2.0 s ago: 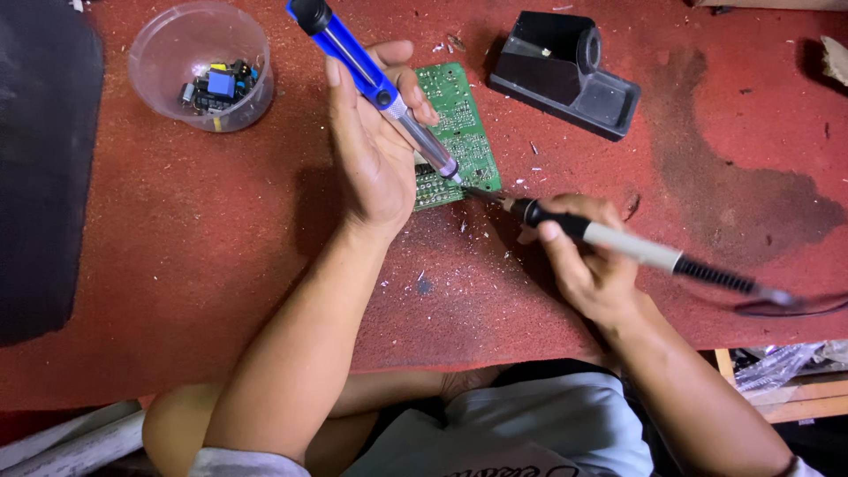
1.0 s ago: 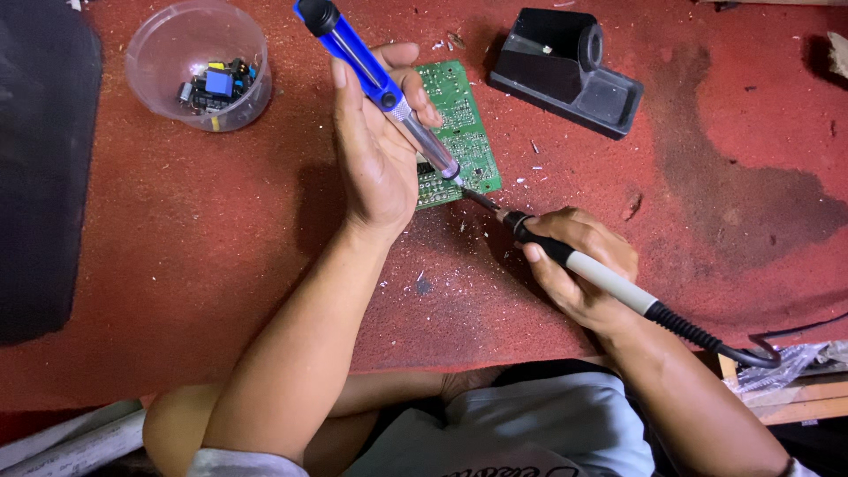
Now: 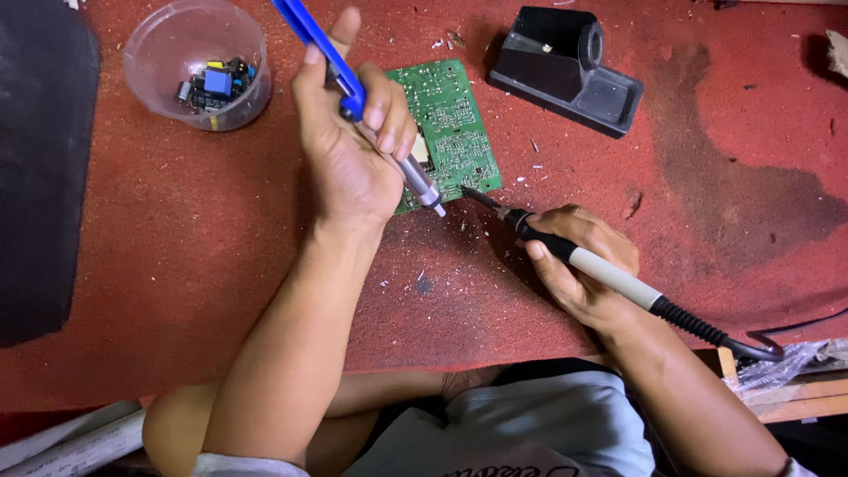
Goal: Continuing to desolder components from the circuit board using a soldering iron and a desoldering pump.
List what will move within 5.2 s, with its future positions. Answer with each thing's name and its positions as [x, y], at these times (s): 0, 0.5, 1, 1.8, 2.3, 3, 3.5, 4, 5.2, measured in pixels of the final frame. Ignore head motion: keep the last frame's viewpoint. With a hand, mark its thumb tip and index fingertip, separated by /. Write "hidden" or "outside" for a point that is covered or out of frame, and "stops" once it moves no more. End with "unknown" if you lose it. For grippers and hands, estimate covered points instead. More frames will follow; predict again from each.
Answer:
blue and silver desoldering pump: [354, 106] [361, 96] [368, 90] [468, 106] [352, 94] [346, 97] [350, 96] stops
black and white soldering iron: [595, 268] [598, 267] [605, 262] [644, 248] [612, 250] [604, 244] stops
left hand: [312, 55]/[362, 16] [325, 56]/[363, 16] [328, 59]/[378, 28] [493, 127]/[495, 83] [248, 69]/[370, 68] [316, 61]/[345, 18] [320, 65]/[356, 27] [319, 65]/[355, 26] [322, 66]/[361, 33]
right hand: [534, 246]/[538, 227] [536, 245]/[540, 227] [541, 242]/[546, 224] [580, 221]/[594, 201] [546, 231]/[549, 214] [538, 227]/[545, 207] stops

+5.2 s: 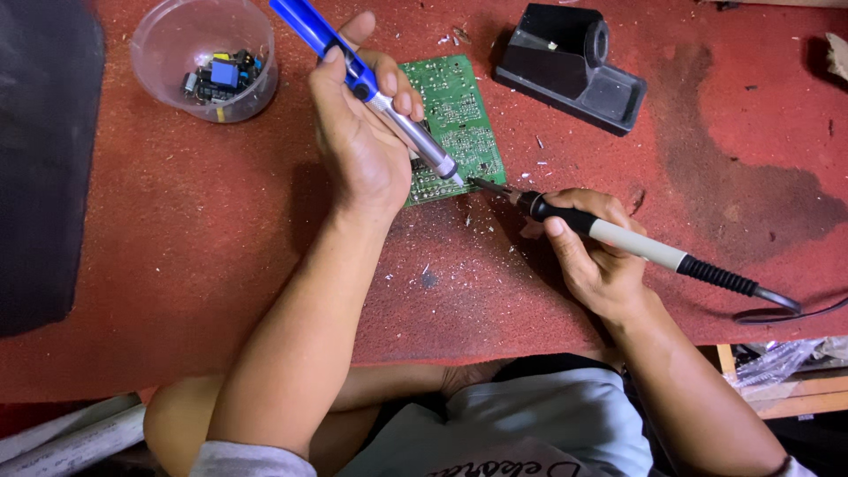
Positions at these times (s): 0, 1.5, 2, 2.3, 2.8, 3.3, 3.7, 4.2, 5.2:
blue and silver desoldering pump: [363, 86] [386, 85] [388, 86] [389, 86] [387, 86] [424, 83] [481, 92] [373, 74] [387, 88]
black and white soldering iron: [616, 237] [610, 237] [627, 169] [627, 163] [628, 163] [666, 160] [682, 160] [628, 164] [628, 163]
left hand: [333, 57]/[372, 25] [363, 62]/[396, 34] [366, 65]/[400, 35] [366, 65]/[398, 37] [366, 66]/[400, 36] [444, 89]/[453, 56] [504, 109]/[508, 86] [356, 42]/[371, 25] [449, 78]/[430, 86]
right hand: [550, 221]/[555, 202] [543, 220]/[547, 200] [584, 164]/[570, 157] [587, 156]/[572, 159] [588, 157]/[572, 161] [636, 149]/[617, 147] [653, 147]/[632, 144] [587, 161]/[573, 156] [586, 158]/[576, 157]

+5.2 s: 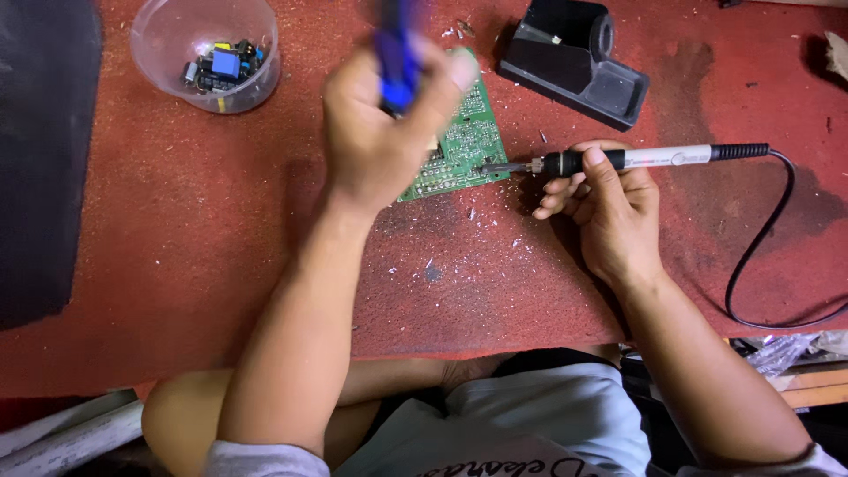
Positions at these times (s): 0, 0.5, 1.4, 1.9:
blue and silver desoldering pump: [398, 77] [410, 146] [325, 98] [394, 77]
left hand: [461, 67]/[441, 75] [443, 201]/[437, 136] [231, 48]/[344, 110] [364, 36]/[380, 43]

